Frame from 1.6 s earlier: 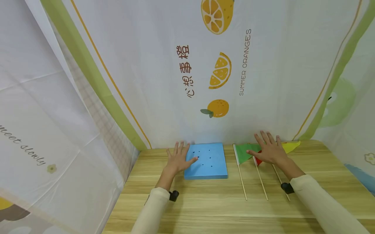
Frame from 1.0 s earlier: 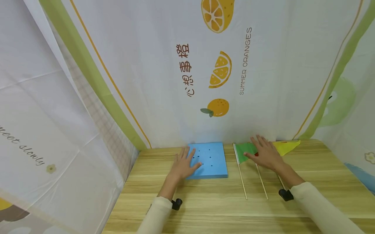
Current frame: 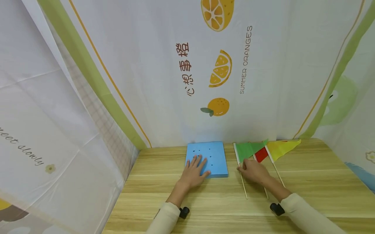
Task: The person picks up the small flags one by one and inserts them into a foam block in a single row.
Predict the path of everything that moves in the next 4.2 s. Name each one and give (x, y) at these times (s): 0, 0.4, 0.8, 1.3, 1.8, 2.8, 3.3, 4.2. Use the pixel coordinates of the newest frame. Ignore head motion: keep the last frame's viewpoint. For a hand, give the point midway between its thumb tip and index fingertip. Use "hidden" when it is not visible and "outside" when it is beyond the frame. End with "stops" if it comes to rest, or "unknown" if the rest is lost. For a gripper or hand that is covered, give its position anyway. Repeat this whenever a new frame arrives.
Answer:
green flag on a stick: (243, 153) (243, 154) (243, 153) (242, 154) (244, 153) (241, 145) (238, 137) (234, 121)
right hand: (239, 171) (239, 175) (242, 175) (243, 176) (241, 176) (237, 170) (234, 164) (229, 151)

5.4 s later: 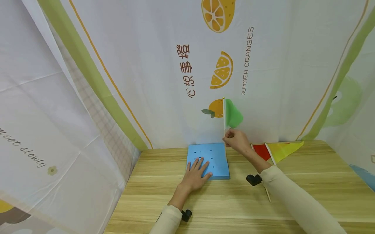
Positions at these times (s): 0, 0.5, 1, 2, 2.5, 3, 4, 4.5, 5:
green flag on a stick: (230, 118) (225, 115) (221, 114) (215, 117) (214, 121) (214, 125) stops
right hand: (222, 139) (217, 136) (212, 134) (207, 134) (207, 136) (207, 139) (210, 138) (222, 138) (233, 135)

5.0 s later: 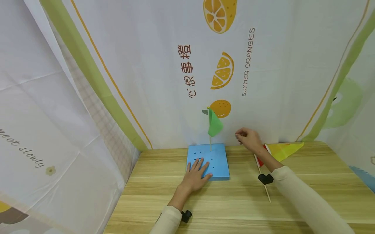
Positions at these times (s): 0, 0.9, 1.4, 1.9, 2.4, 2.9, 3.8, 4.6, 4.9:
red flag on a stick: (261, 162) (261, 162) (261, 162) (261, 162) (262, 156) (261, 156) (262, 156) (261, 155) (260, 153)
right hand: (234, 136) (257, 144) (260, 160) (259, 173) (260, 178) (261, 177) (261, 177) (258, 175) (256, 174)

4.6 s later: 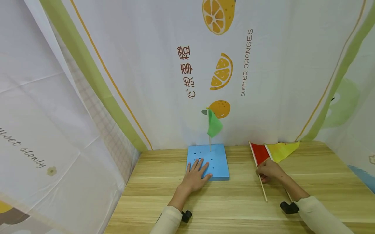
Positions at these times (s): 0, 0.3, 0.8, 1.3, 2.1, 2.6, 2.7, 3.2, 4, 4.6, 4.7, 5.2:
red flag on a stick: (260, 155) (259, 153) (256, 150) (254, 147) (253, 143) (253, 140) (252, 139) (250, 137) (247, 132) (243, 129) (243, 129) (238, 126)
right hand: (257, 175) (255, 173) (254, 171) (251, 168) (248, 163) (246, 160) (246, 160) (243, 157) (239, 153) (235, 150) (235, 149) (230, 145)

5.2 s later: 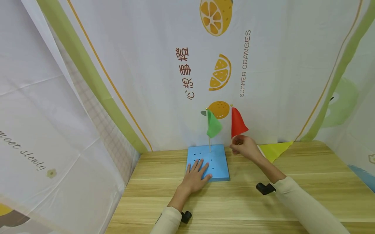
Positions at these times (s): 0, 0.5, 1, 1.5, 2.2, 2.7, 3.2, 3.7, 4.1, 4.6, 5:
red flag on a stick: (237, 126) (234, 124) (232, 122) (231, 121) (224, 121) (221, 121) (219, 122) (218, 125) (216, 127) stops
right hand: (229, 146) (226, 144) (223, 142) (221, 141) (215, 140) (212, 138) (210, 138) (208, 142) (208, 144) (207, 147) (207, 148)

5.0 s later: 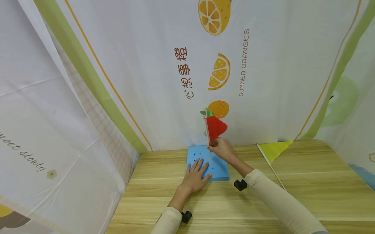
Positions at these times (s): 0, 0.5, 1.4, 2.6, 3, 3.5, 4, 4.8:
right hand: (206, 147) (207, 146) (220, 144) (264, 148) (270, 157) (272, 169) (273, 174) (275, 175)

